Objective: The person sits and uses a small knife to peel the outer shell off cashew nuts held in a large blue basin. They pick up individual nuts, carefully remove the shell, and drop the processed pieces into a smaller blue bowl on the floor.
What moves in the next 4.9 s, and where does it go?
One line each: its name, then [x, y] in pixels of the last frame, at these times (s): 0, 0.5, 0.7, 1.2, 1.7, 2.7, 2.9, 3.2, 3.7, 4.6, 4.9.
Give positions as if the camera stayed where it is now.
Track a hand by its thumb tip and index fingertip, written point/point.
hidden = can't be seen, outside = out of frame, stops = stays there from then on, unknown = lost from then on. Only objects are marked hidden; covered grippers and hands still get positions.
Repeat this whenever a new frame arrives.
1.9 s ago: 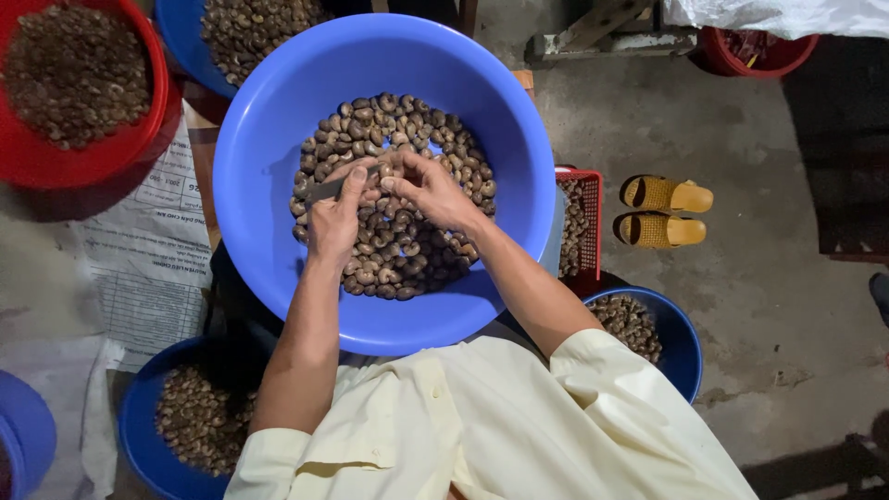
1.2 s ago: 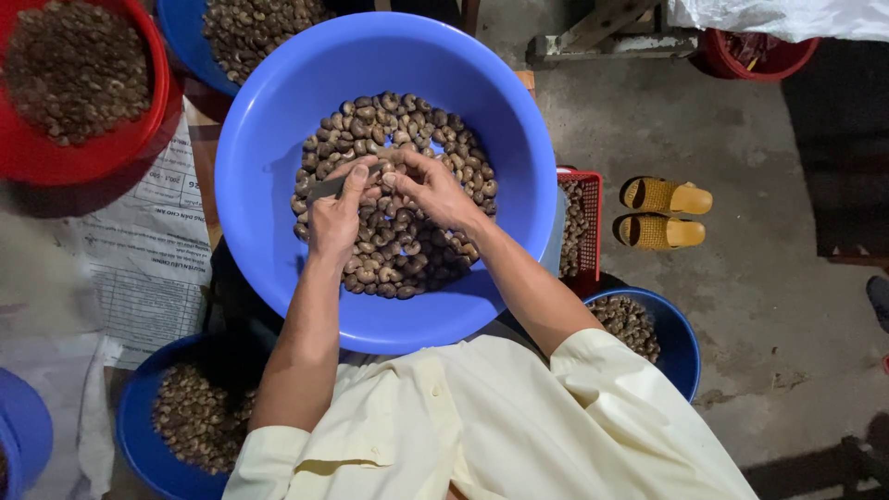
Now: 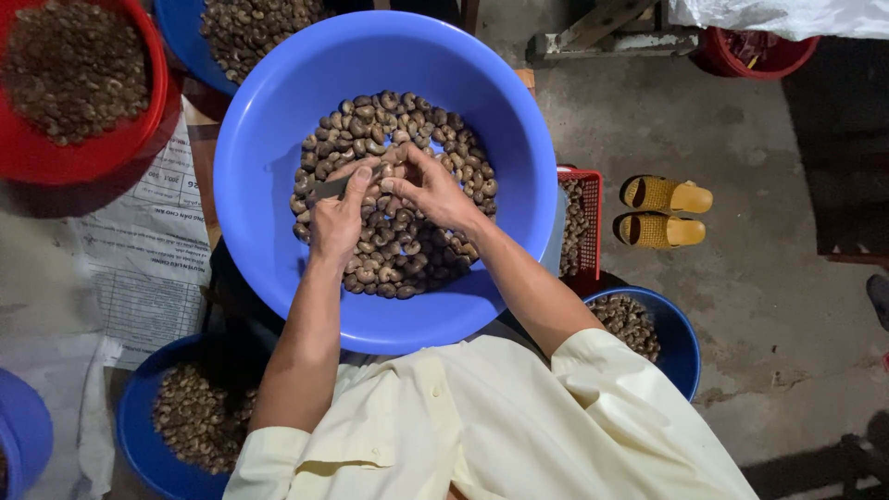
right hand: [382, 183]/[379, 160] [382, 184]/[387, 163] [384, 183]/[389, 160] [386, 183]/[387, 162] [388, 184]/[386, 162] [389, 173]/[380, 168] [386, 169]/[374, 165] [389, 170]/[379, 151] [390, 166]/[373, 155] stops

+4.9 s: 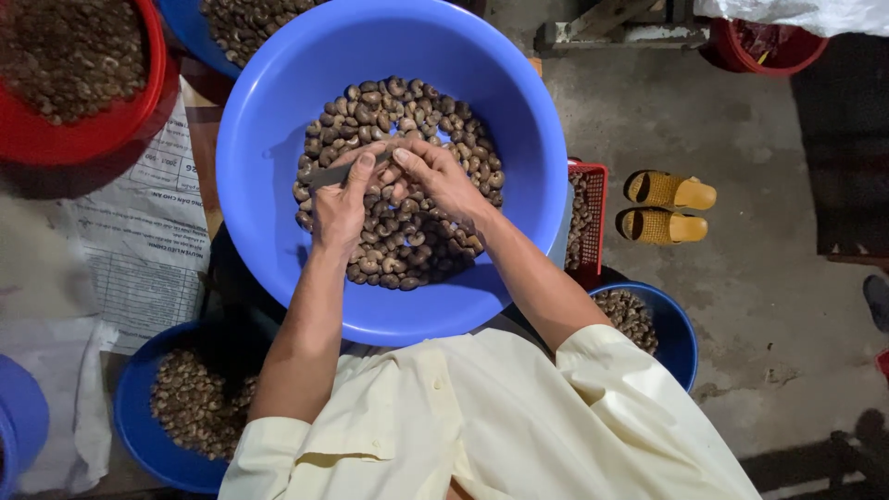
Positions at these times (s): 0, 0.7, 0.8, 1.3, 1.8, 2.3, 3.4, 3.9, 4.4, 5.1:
small dark knife: [343, 172] [344, 175] [349, 175] [358, 175] [352, 176] [363, 179] [347, 172] stops
brown cashew nut: [396, 146] [587, 179] [631, 202] hidden hidden hidden hidden hidden hidden hidden
left hand: [363, 154]/[377, 144] [366, 156]/[378, 150] [372, 158]/[382, 152] [382, 162]/[391, 157] [367, 159]/[371, 151] [377, 161]/[380, 152] [367, 152]/[376, 145] stops
right hand: [395, 151]/[379, 145] [591, 175]/[595, 159] [627, 203]/[626, 198] [613, 294]/[624, 297] [416, 211]/[410, 180] [398, 227]/[391, 207] [393, 157]/[385, 146] [390, 158]/[387, 144] stops

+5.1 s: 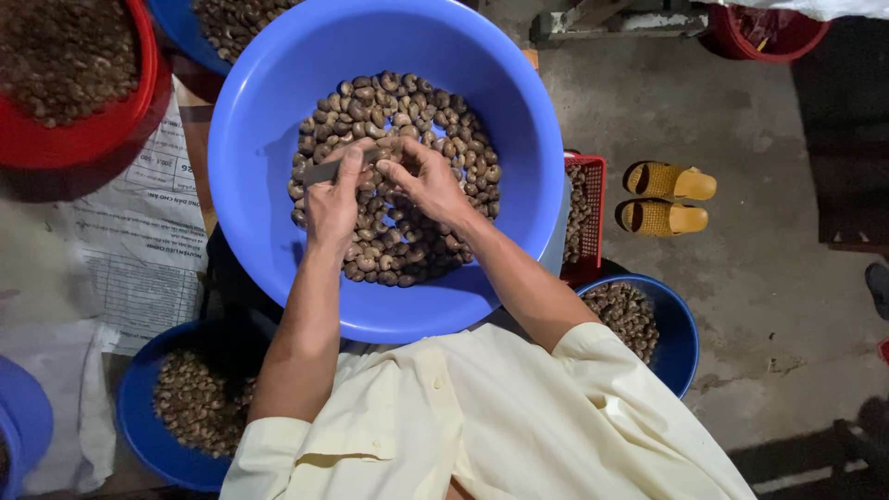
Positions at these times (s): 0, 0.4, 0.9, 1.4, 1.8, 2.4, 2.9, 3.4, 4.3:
right hand: [380, 162]/[380, 144] [377, 166]/[379, 147] [378, 165]/[379, 150] [381, 166]/[383, 153] [381, 167]/[381, 165] [389, 154]/[381, 158] [385, 155]/[376, 155] [386, 153]/[379, 152] [387, 152]/[385, 147]

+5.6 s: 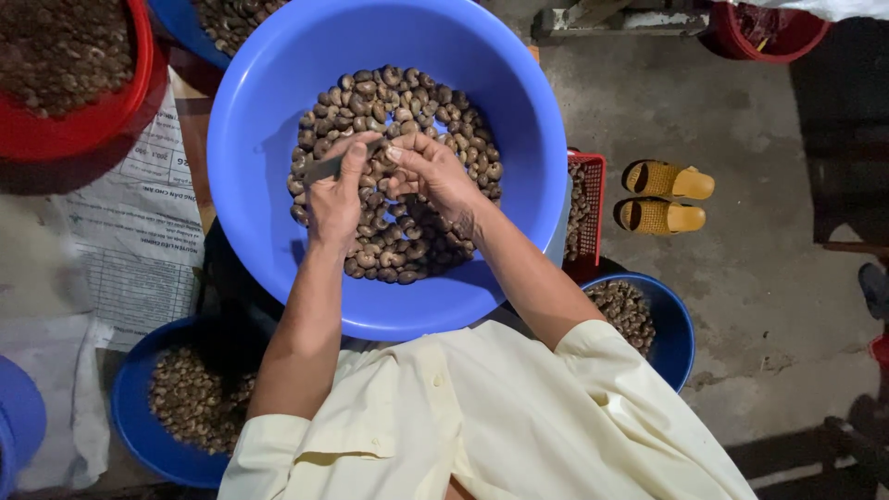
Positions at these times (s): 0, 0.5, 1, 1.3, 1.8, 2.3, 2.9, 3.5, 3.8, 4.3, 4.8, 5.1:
small dark knife: [336, 164] [333, 161] [346, 162] [351, 164] [354, 164] [363, 170] [352, 170] [348, 165] stops
brown cashew nut: [388, 146] [434, 131] hidden hidden hidden hidden hidden hidden hidden hidden hidden hidden
left hand: [357, 142]/[371, 131] [350, 147]/[366, 136] [365, 159]/[370, 140] [368, 160]/[376, 142] [370, 152]/[378, 144] [382, 158]/[387, 151] [375, 150]/[387, 142] [371, 150]/[378, 145] [377, 148]/[386, 144] [377, 149]/[385, 143] stops
right hand: [390, 150]/[389, 146] [433, 137]/[432, 130] [607, 260]/[616, 278] [618, 321]/[622, 323] [481, 177]/[475, 161] [438, 194]/[430, 171] [394, 161]/[396, 142] [386, 160]/[388, 149] [388, 160]/[397, 150] [392, 163]/[405, 154] [389, 165]/[404, 157] [392, 159]/[402, 149]

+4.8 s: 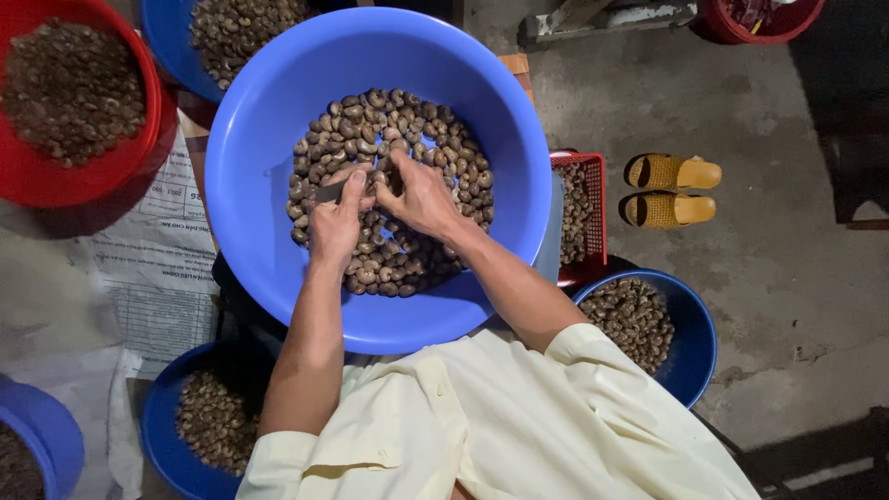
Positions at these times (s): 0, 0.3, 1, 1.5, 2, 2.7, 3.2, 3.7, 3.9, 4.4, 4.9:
small dark knife: [338, 190] [334, 189] [340, 191] [335, 189] [332, 188] [328, 188] [334, 191] [351, 189] [355, 192] [358, 193] [364, 196]
brown cashew nut: [378, 178] [377, 175] [377, 178] [371, 180] [375, 164] [378, 151] hidden hidden hidden hidden hidden
left hand: [361, 173]/[370, 167] [357, 171]/[364, 164] [364, 173]/[370, 165] [353, 171]/[364, 162] [350, 168]/[363, 158] [347, 164]/[362, 153] [351, 175]/[365, 171] [365, 185]/[350, 164] [367, 186]/[365, 167] [369, 184]/[372, 174] [378, 181]/[379, 175]
right hand: [376, 186]/[390, 176] [377, 180]/[387, 169] [374, 187]/[385, 173] [369, 188]/[382, 173] [377, 159]/[376, 173] [383, 152]/[377, 172] [522, 155]/[521, 147] [616, 294]/[612, 303] [645, 310]/[638, 313] [453, 224]/[449, 205] [434, 228]/[431, 222]

